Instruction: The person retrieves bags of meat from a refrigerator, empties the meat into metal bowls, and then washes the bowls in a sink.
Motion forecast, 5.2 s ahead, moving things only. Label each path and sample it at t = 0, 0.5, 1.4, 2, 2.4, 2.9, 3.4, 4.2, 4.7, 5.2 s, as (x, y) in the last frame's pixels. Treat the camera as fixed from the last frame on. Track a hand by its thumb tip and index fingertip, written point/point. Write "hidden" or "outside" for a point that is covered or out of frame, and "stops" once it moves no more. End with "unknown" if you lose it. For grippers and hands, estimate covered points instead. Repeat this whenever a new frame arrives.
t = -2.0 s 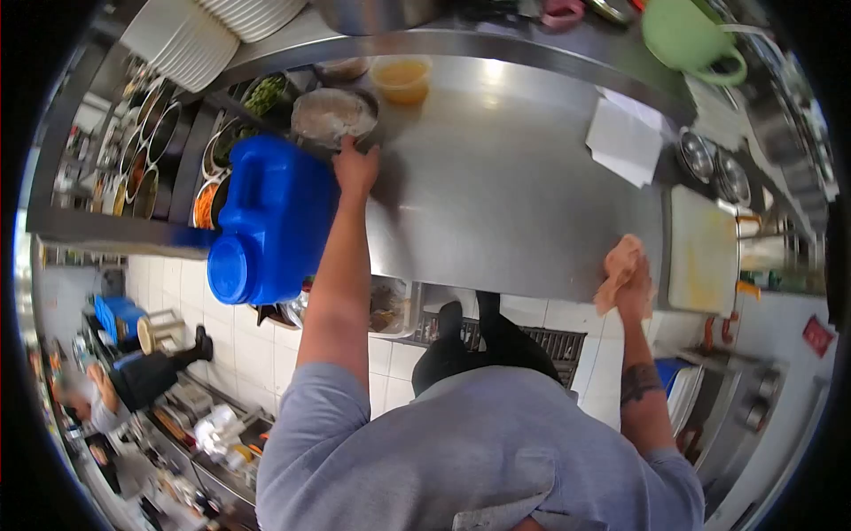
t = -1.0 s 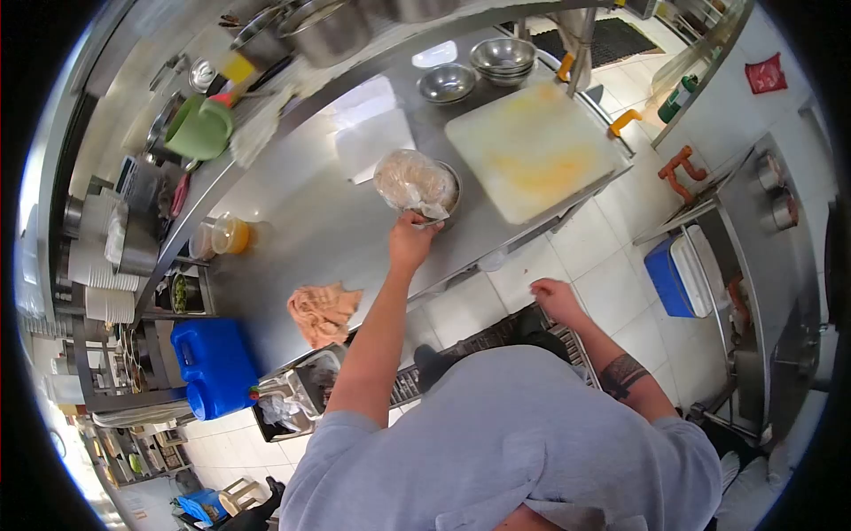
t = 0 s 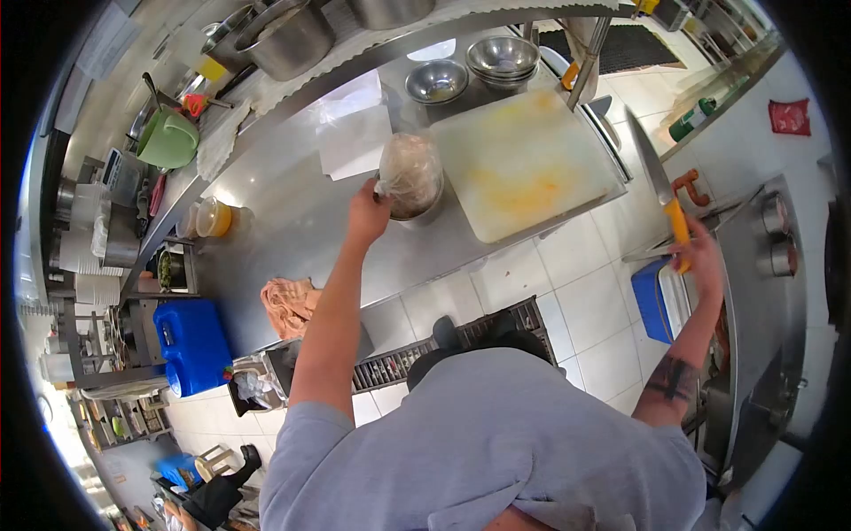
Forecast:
plastic-wrapped slab of meat: (410, 170) (405, 174) (488, 160) (517, 149) (499, 143) (499, 143) (503, 136) (500, 142) (529, 144) (480, 174)
clear plastic bag: (406, 173) (404, 172) (519, 144) (559, 130) (500, 100) (431, 119) (461, 128) (502, 142) (538, 135) (513, 160)
large yellow-handled knife: (661, 183) (475, 200) (547, 183) (546, 168) (539, 159) (638, 180) (608, 139) (625, 152) stops
left hand: (383, 188)/(377, 177) (378, 155)/(379, 147) (504, 112)/(518, 106) (543, 115)/(553, 110) (493, 82)/(488, 92) (441, 135)/(426, 128) (492, 139)/(477, 125) (475, 162)/(456, 146) (536, 143)/(508, 136) (468, 171)/(453, 168)
right hand: (681, 233)/(680, 218) (501, 230)/(499, 248) (553, 208)/(548, 227) (542, 184)/(531, 195) (540, 193)/(538, 206) (655, 212)/(662, 214) (620, 154)/(624, 150) (529, 127)/(530, 126) (549, 113)/(541, 113) (539, 138)/(538, 148)

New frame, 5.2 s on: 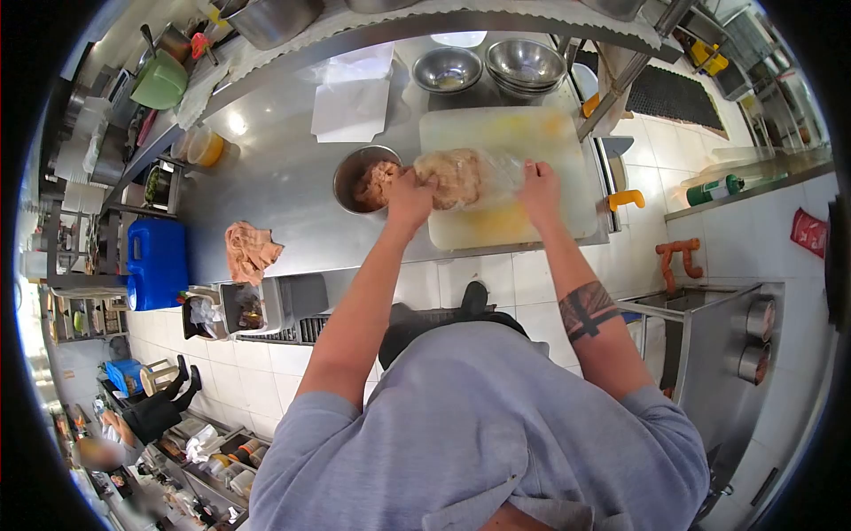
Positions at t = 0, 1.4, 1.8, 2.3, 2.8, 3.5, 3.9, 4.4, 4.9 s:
deep steel pot: (366, 179) (366, 179) (366, 179) (366, 179) (366, 179) (366, 179) (366, 179) (333, 209) (245, 287)
plastic-wrapped slab of meat: (455, 178) (494, 197) stops
clear plastic bag: (489, 175) (369, 290) (236, 313) (246, 302) hidden hidden hidden hidden hidden
shallow steel bowl with yellow residue: (447, 70) (447, 70) (447, 70) (447, 70) (447, 70) (447, 70) (437, 90) (435, 80) (435, 80)
clump of raw meat pieces: (378, 183) (378, 183) (378, 183) (378, 183) (378, 183) (378, 183) (378, 183) (345, 212) (264, 300)
left hand: (435, 173)/(425, 166) (356, 296)/(355, 280) (242, 326)/(233, 314) (256, 313)/(249, 303) (277, 238)/(277, 239) (390, 104)/(391, 102) (279, 187)/(281, 188) (294, 223)/(317, 209) (232, 306)/(252, 290)
right hand: (527, 160)/(524, 169) (388, 260)/(383, 252) (335, 327)/(338, 322) (392, 210)/(401, 209) (452, 65)/(457, 68) (497, 79)/(497, 71) (450, 89)/(457, 86) (350, 204)/(360, 199) (234, 302)/(238, 304)

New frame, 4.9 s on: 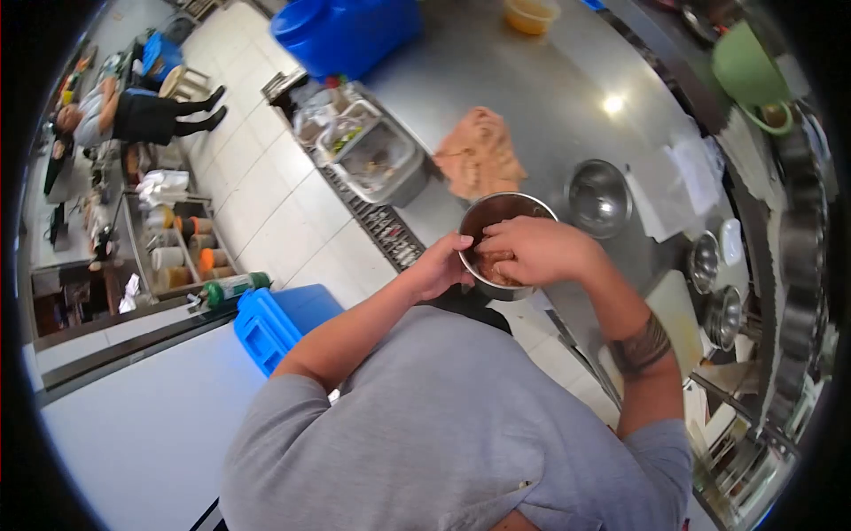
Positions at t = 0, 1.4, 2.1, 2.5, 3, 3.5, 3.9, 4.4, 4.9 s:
deep steel pot: (505, 242) (357, 142) (411, 143) (518, 162) (531, 150) (522, 256) (495, 441) outside outside
clump of raw meat pieces: (497, 267) hidden (391, 150) (502, 177) (606, 192) (598, 206) (598, 206) (598, 206) hidden
left hand: (466, 234)/(488, 233) (299, 127)/(327, 138) (360, 135)/(389, 123) (484, 161)/(489, 120) (506, 155)/(505, 109) (495, 239)/(518, 225) (494, 448)/(517, 441) outside outside
right hand: (503, 262)/(488, 255) (335, 137)/(350, 143) (373, 145)/(383, 135) (498, 147)/(494, 137) (614, 178)/(624, 171) (549, 306)/(556, 300) (481, 489)/(487, 486) outside outside

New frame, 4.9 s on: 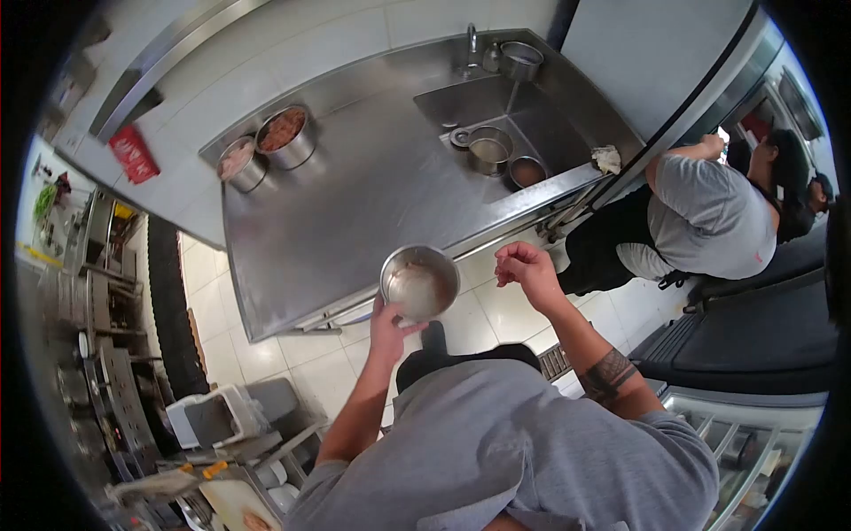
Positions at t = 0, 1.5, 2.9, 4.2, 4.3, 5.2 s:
deep steel pot: (419, 283) (460, 83) (483, 86) (464, 94) (462, 92) (452, 100)
blue-grey scrubbing sponge: (521, 56) (521, 56) (518, 56) (480, 72) (481, 95) (451, 112)
left hand: (400, 303)/(392, 282) (455, 73)/(449, 89) (475, 72)/(473, 80) (445, 73)/(447, 79) (441, 69)/(446, 75) (422, 94)/(438, 102)
right hand: (503, 258)/(500, 254) (459, 80)/(455, 81) (515, 58)/(514, 55) (477, 72)/(477, 76) (483, 76)/(479, 84) (453, 126)/(442, 119)

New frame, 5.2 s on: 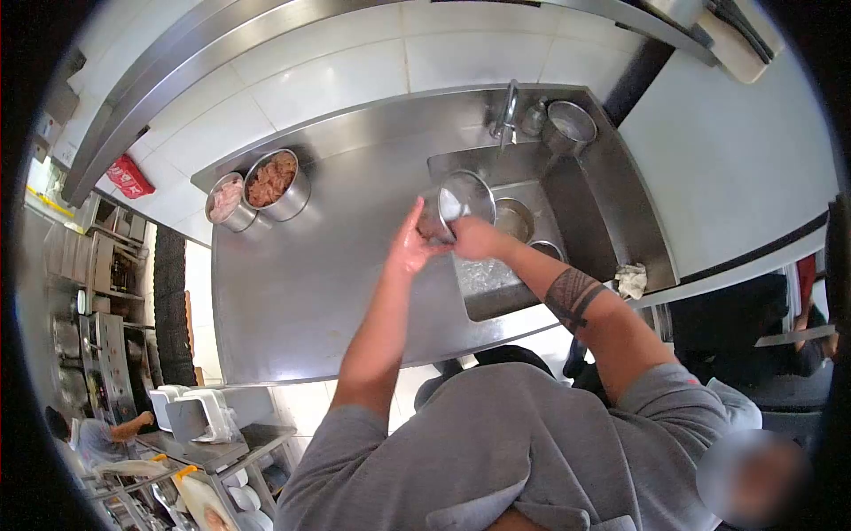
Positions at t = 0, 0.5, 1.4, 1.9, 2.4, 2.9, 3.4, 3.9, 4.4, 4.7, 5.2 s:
deep steel pot: (457, 207) (446, 207) (442, 214) (436, 196) (448, 211) (435, 194) (455, 209) (464, 200) (450, 211) (448, 212) (474, 212)
blue-grey scrubbing sponge: (451, 226) (426, 227) (438, 235) (426, 228) (446, 240) (450, 229) (465, 237) (473, 222) (465, 229) (458, 241) (453, 186)
left hand: (418, 197)/(440, 203) (420, 200)/(402, 201) (423, 187)/(409, 181) (413, 192)/(398, 185) (420, 199)/(413, 201) (420, 197)/(393, 194) (430, 197)/(412, 199) (444, 187)/(433, 189) (419, 192)/(411, 196) (416, 193)/(411, 194) (451, 220)/(449, 203)
right hand: (450, 245)/(441, 226) (429, 247)/(424, 234) (454, 249)/(448, 239) (430, 239)/(421, 227) (454, 253)/(445, 243) (449, 240)/(442, 229) (463, 241)/(452, 230) (495, 230)/(482, 224) (486, 234)/(465, 230) (465, 252)/(460, 235) (468, 181)/(460, 173)

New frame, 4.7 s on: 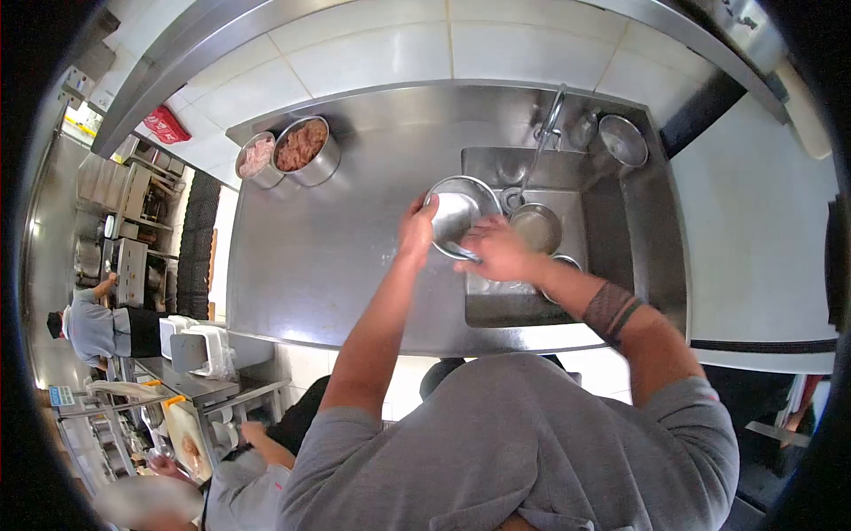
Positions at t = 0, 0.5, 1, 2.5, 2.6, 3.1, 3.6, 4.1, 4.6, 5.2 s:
deep steel pot: (461, 216) (486, 223) (475, 221) (484, 225) (480, 213) (484, 219) (494, 222) (487, 222) (507, 202) (522, 210)
blue-grey scrubbing sponge: (461, 251) (466, 193) (479, 184) hidden (479, 180) (486, 235) (495, 201) (468, 240) (498, 211) (542, 222)
left hand: (430, 191)/(428, 189) (458, 228)/(463, 207) (449, 234)/(443, 203) (460, 224)/(461, 186) (455, 219)/(452, 179) (461, 199)/(449, 190) (472, 201)/(468, 192) (461, 200)/(458, 197) (493, 184)/(476, 177) (505, 188)/(503, 166)
right hand: (467, 263)/(467, 244) (485, 190)/(478, 180) (495, 197)/(493, 181) (478, 188)/(474, 174) (486, 185)/(491, 163) (496, 242)/(489, 227) (489, 208)/(490, 201) (474, 249)/(477, 247) (493, 219)/(493, 202) (542, 228)/(535, 215)

